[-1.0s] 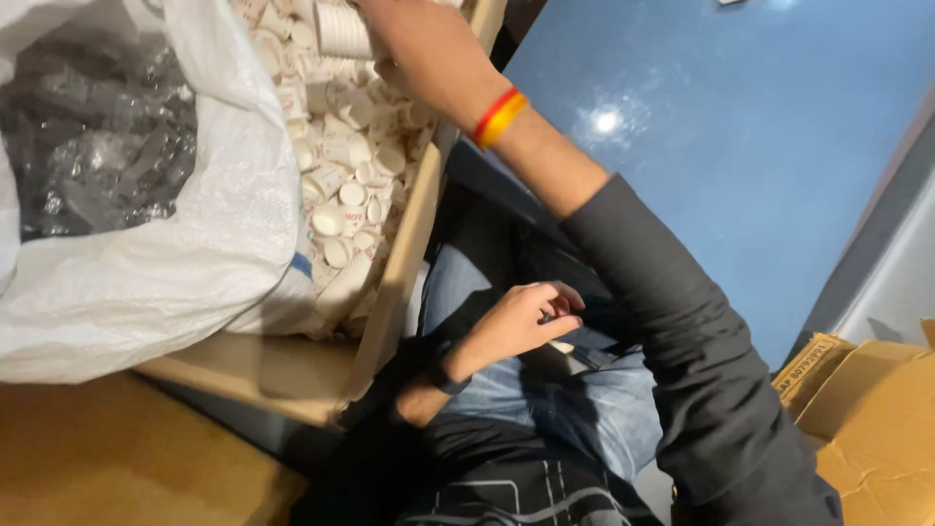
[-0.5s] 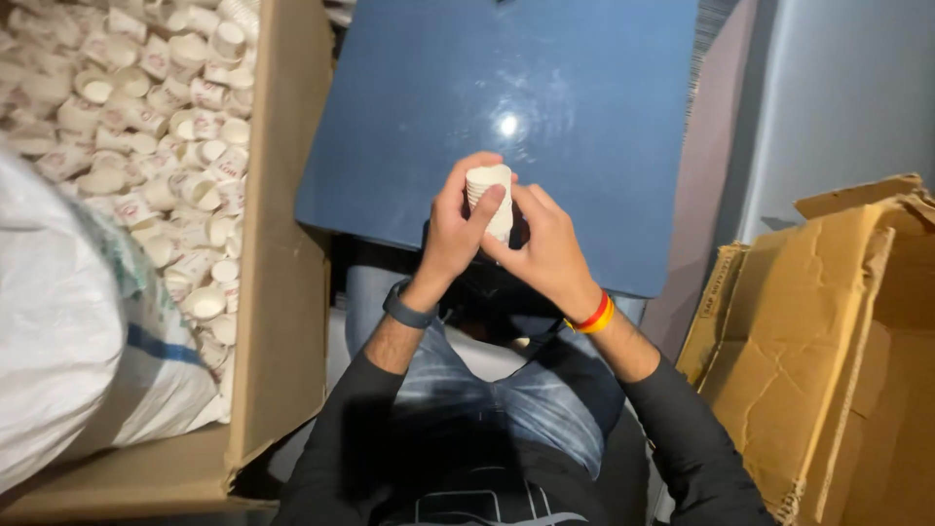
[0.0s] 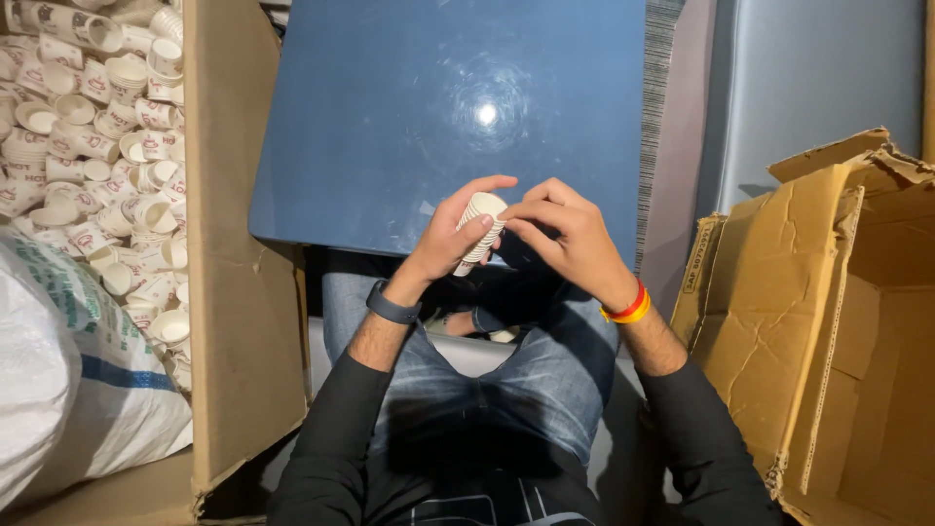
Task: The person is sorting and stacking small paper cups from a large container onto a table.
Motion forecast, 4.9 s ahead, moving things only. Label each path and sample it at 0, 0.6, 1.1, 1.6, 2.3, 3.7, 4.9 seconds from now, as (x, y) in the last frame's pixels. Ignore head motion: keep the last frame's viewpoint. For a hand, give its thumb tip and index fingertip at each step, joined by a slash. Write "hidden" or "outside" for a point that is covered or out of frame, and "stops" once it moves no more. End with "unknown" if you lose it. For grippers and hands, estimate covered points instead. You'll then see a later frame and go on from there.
stack of white paper cups: (478, 232) (456, 216) (463, 217) (465, 228) (471, 226) (465, 226) (464, 233)
single white paper cup: hidden hidden hidden hidden (522, 128) (506, 143) hidden
left hand: (491, 215)/(509, 182) (481, 213)/(482, 176) (485, 220)/(478, 185) (490, 226)/(497, 173) (487, 216)/(484, 186) (486, 212)/(479, 153) (483, 211)/(476, 151)
right hand: (513, 223)/(508, 208) (531, 168)/(527, 149) (495, 217)/(486, 201) (493, 227)/(487, 214) (539, 146)/(534, 132) (493, 220)/(488, 209) (500, 194)/(500, 187)

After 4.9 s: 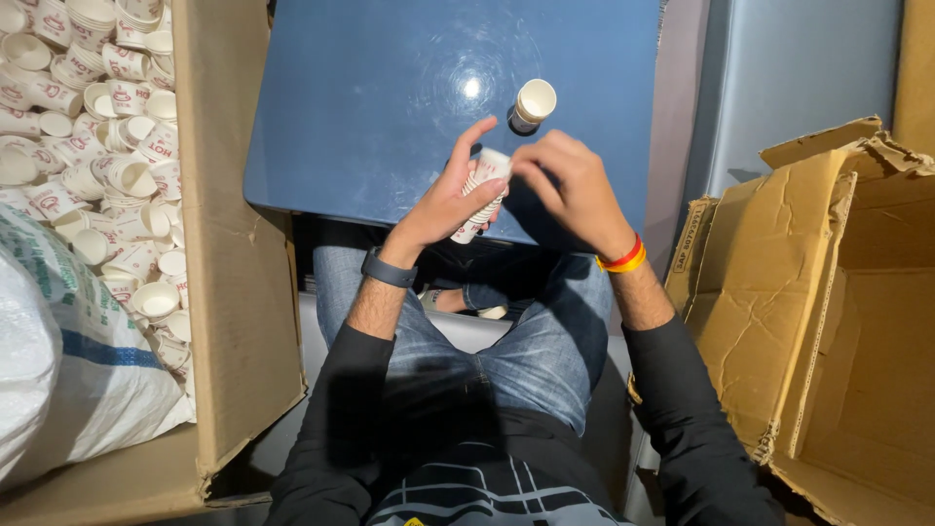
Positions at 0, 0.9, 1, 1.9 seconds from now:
single white paper cup: (492, 167) (535, 101) (535, 101) hidden
left hand: (501, 184)/(493, 121) (502, 189)/(492, 122) (504, 192)/(493, 123) (511, 210)/(491, 117)
right hand: (522, 167)/(522, 159) (504, 200)/(500, 187) (507, 192)/(504, 181) (514, 178)/(510, 160)

